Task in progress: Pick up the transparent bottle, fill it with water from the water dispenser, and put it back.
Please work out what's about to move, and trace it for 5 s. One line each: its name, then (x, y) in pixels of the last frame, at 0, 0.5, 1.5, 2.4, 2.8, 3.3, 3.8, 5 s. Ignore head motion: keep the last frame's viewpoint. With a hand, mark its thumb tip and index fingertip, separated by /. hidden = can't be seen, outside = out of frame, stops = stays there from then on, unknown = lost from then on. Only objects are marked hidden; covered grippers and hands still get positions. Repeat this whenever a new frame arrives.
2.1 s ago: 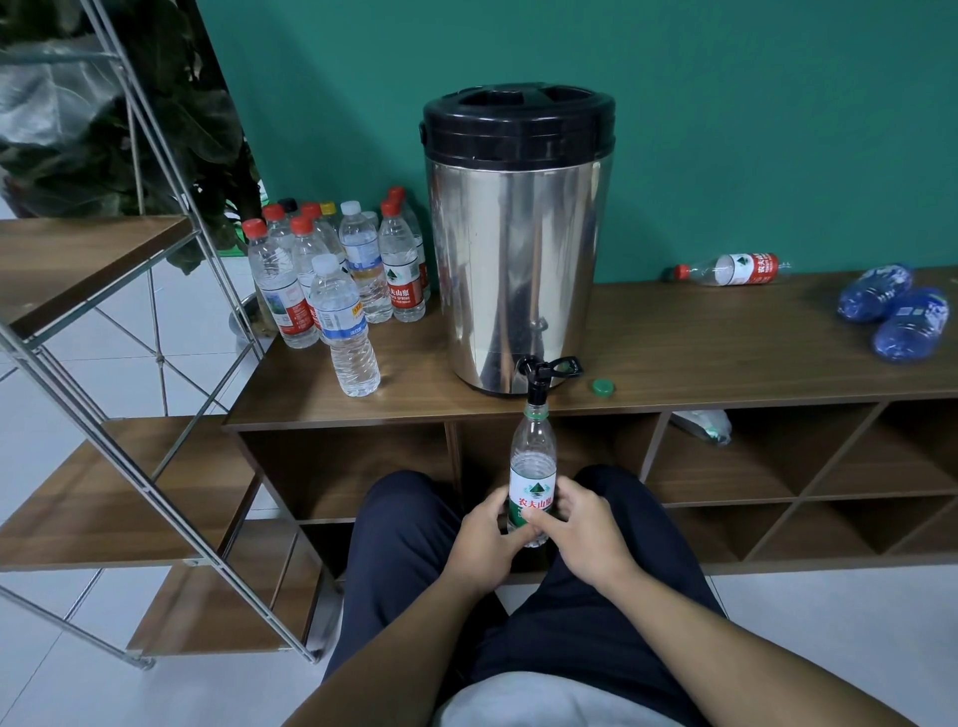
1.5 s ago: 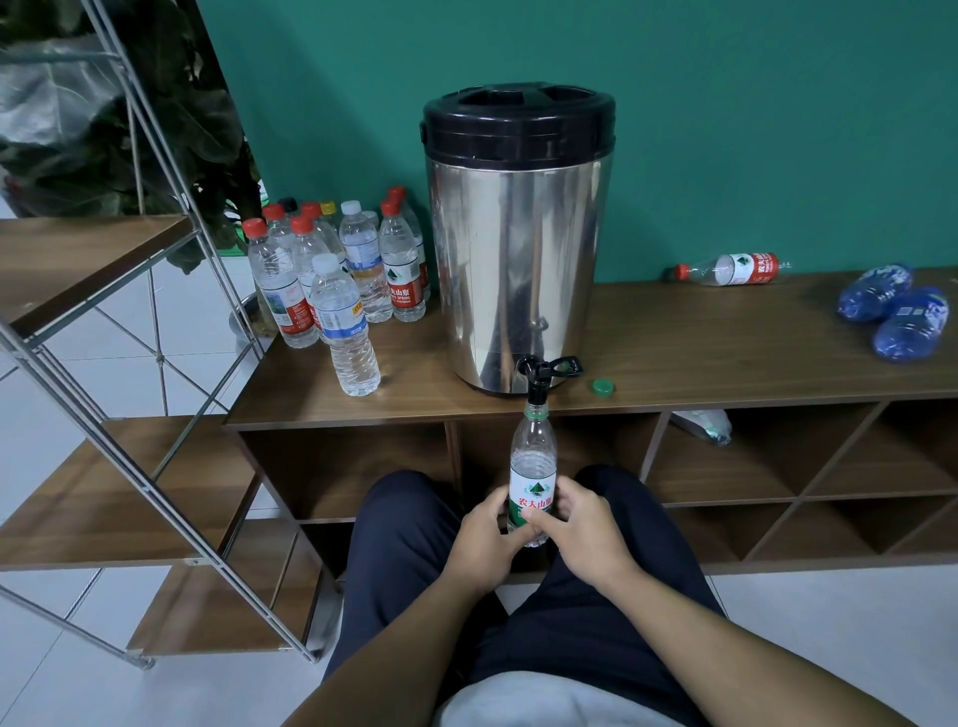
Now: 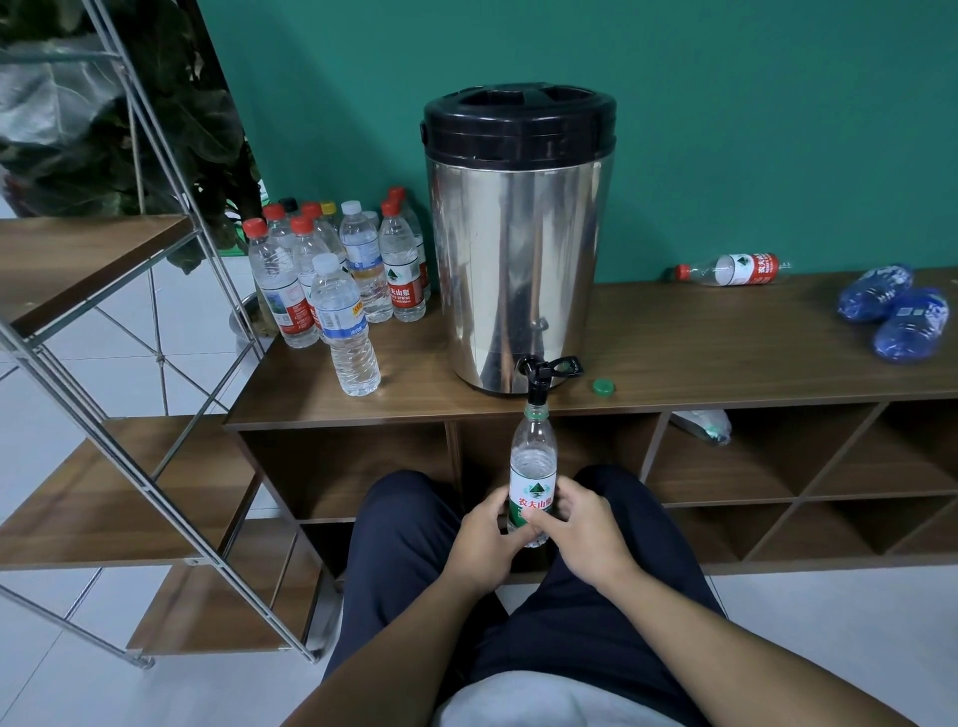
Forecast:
right hand: (526, 517)/(530, 485) (527, 516)/(529, 485) (527, 513)/(531, 483) (524, 511)/(530, 483) (525, 512)/(530, 483) (524, 513)/(529, 481) (525, 514)/(530, 482) (554, 451)/(552, 447)

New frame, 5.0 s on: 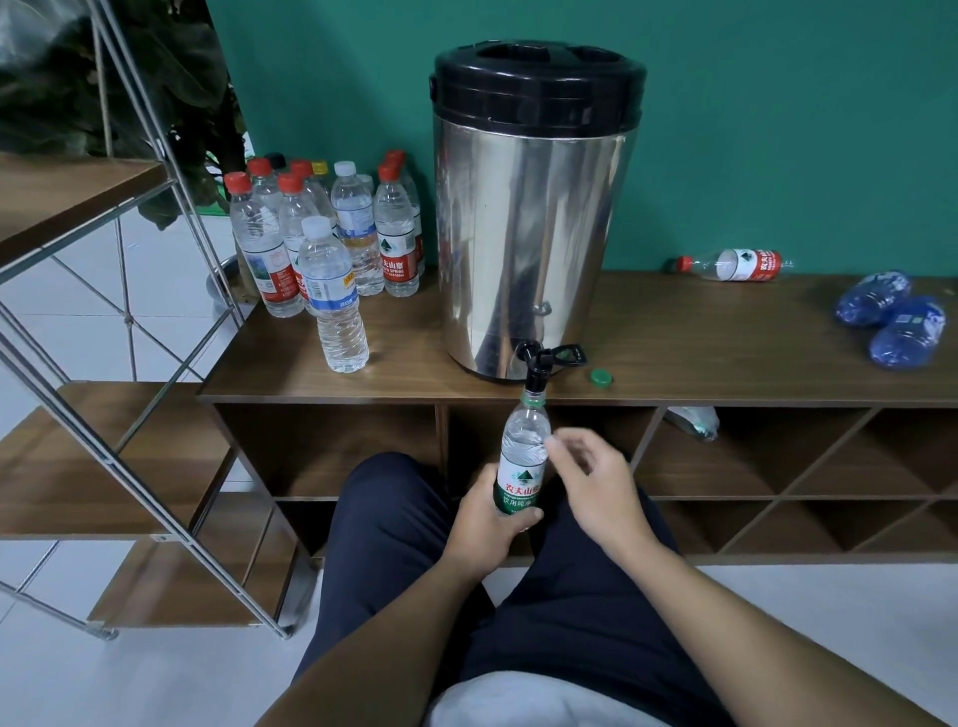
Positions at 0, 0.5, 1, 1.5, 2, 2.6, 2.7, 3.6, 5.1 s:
clear bottle with green and white label: (522, 457) (522, 454) (522, 454) (521, 453) (522, 452) (520, 453) (520, 454) (522, 458) (496, 413)
green bottle cap: (600, 376) hidden hidden hidden hidden hidden hidden (577, 382) (504, 334)
black dispenser tap lever: (567, 355) (555, 356) (554, 356) (554, 355) (562, 343) (545, 340) stops
left hand: (539, 514)/(519, 478) (537, 510)/(516, 473) (536, 509)/(515, 472) (535, 508)/(513, 471) (536, 507)/(516, 469) (535, 507)/(514, 467) (534, 509)/(514, 469) (536, 515)/(518, 476) (509, 481)/(494, 421)
right hand: (549, 441)/(547, 437) (560, 341)/(545, 350) (554, 346)/(544, 355) (554, 346)/(545, 357) (554, 337)/(546, 348) (576, 307)/(571, 344) (571, 350)/(580, 357) (575, 390)/(581, 387) (498, 359)/(507, 338)

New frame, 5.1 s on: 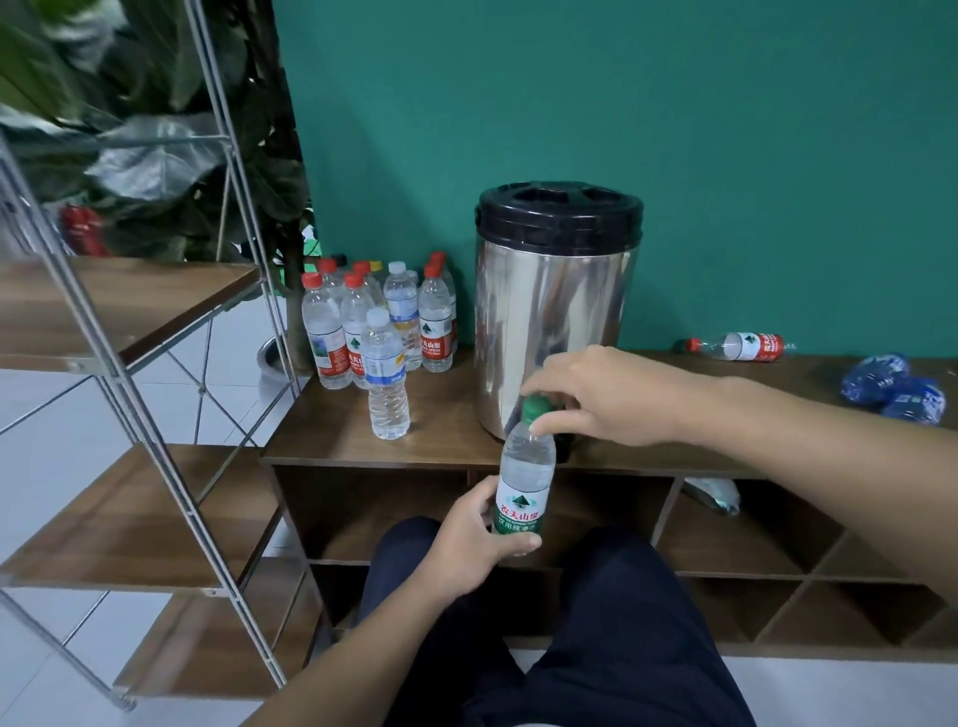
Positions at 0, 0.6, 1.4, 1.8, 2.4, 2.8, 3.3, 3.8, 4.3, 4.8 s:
clear bottle with green and white label: (525, 477) (484, 435) (418, 385) (419, 377) (425, 354) (430, 332) stops
green bottle cap: (536, 408) (491, 363) (410, 331) (420, 322) (425, 306) (430, 288) stops
clear bottle with blue label and white cap: (385, 375) (385, 375) (385, 375) (384, 370) (392, 349) (396, 330) stops
left hand: (537, 541)/(523, 485) (504, 493)/(483, 444) (443, 438)/(426, 396) (393, 412)/(367, 396) (397, 383)/(381, 361) (405, 373)/(386, 345) (404, 384)/(396, 363) (474, 353)/(486, 363) (683, 330)/(699, 322) (708, 349)/(691, 336)
right hand: (530, 428)/(536, 410) (472, 371)/(521, 366) (406, 408)/(421, 376) (405, 394)/(426, 363) (413, 383)/(431, 372) (427, 366)/(435, 361) (421, 371)/(440, 363) (490, 345)/(468, 343) (715, 342)/(709, 319) (756, 358)/(766, 333)

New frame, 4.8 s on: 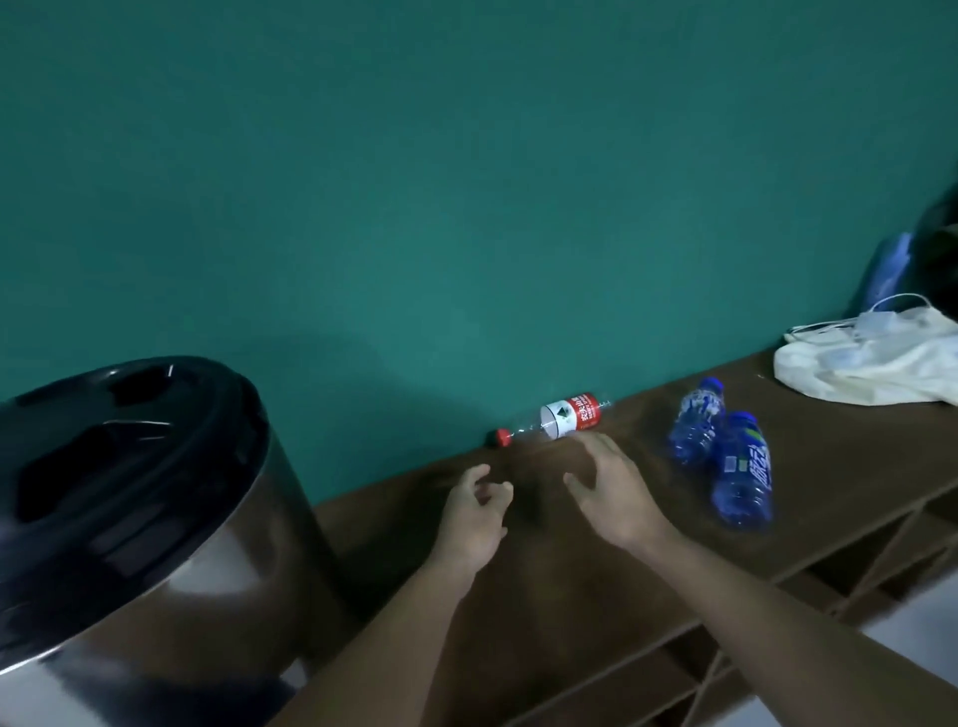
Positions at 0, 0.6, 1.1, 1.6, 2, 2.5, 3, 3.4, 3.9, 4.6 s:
clear bottle with red and white label: (560, 418) (561, 423) (535, 455) (471, 579) (391, 716) outside outside outside outside outside
red bottle cap: (503, 438) (500, 443) (483, 446) (467, 504) (385, 654) outside outside outside (397, 714) (395, 726)
left hand: (504, 482)/(486, 458) (511, 437)/(486, 422) (501, 438)/(492, 435) (423, 616)/(412, 576) outside outside outside outside outside outside
right hand: (565, 474)/(568, 431) (569, 421)/(605, 389) (546, 479)/(571, 410) (436, 614)/(458, 528) outside outside outside outside outside/(390, 709) outside

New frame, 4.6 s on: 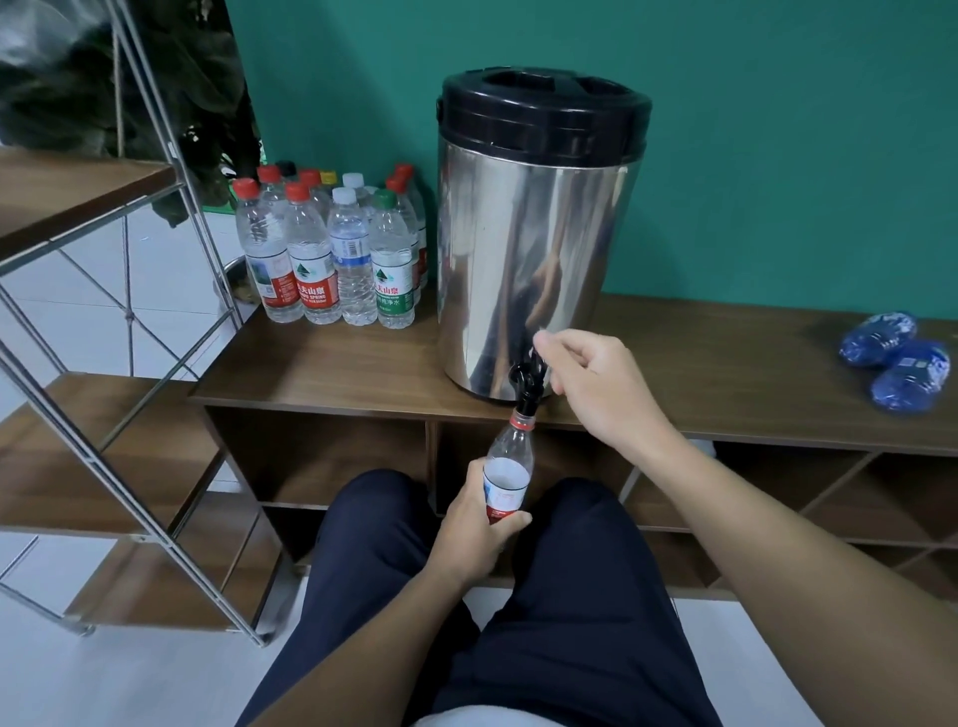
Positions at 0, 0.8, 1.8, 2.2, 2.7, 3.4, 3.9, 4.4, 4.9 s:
black dispenser tap lever: (537, 360) (558, 380) stops
left hand: (526, 515)/(502, 468) (520, 533)/(500, 492) (517, 548)/(510, 497) (518, 550)/(508, 496) (519, 548)/(512, 501) stops
right hand: (541, 335)/(556, 383) (565, 420)/(536, 437) (493, 523)/(507, 493) stops

